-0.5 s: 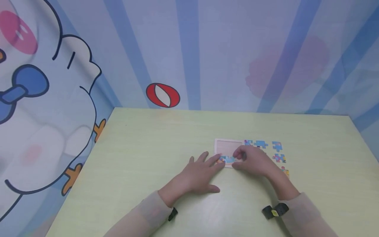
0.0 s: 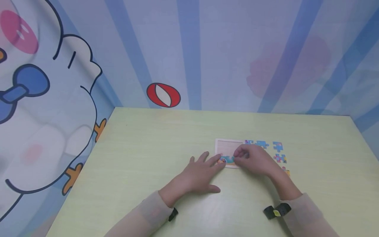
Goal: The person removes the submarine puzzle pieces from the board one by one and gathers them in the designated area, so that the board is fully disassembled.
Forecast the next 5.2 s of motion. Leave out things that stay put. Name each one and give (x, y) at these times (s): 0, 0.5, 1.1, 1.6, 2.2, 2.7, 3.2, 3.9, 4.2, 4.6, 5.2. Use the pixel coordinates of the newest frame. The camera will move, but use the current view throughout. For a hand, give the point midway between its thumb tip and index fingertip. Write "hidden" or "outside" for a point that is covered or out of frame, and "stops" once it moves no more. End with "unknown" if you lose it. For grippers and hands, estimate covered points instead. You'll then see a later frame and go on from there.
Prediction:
blue puzzle piece with orange edge: (230, 160) (244, 159) (265, 167) (265, 170) stops
orange and blue corner puzzle piece: (221, 160) (221, 160) (221, 160) (221, 160) (221, 160) (221, 160) (221, 160) (221, 159) (221, 159) (232, 159) (249, 164)
right hand: (231, 155) (243, 154) (261, 161) (261, 164) (260, 161) (243, 155) (222, 155) (219, 154) (220, 152) (231, 151) (244, 155)

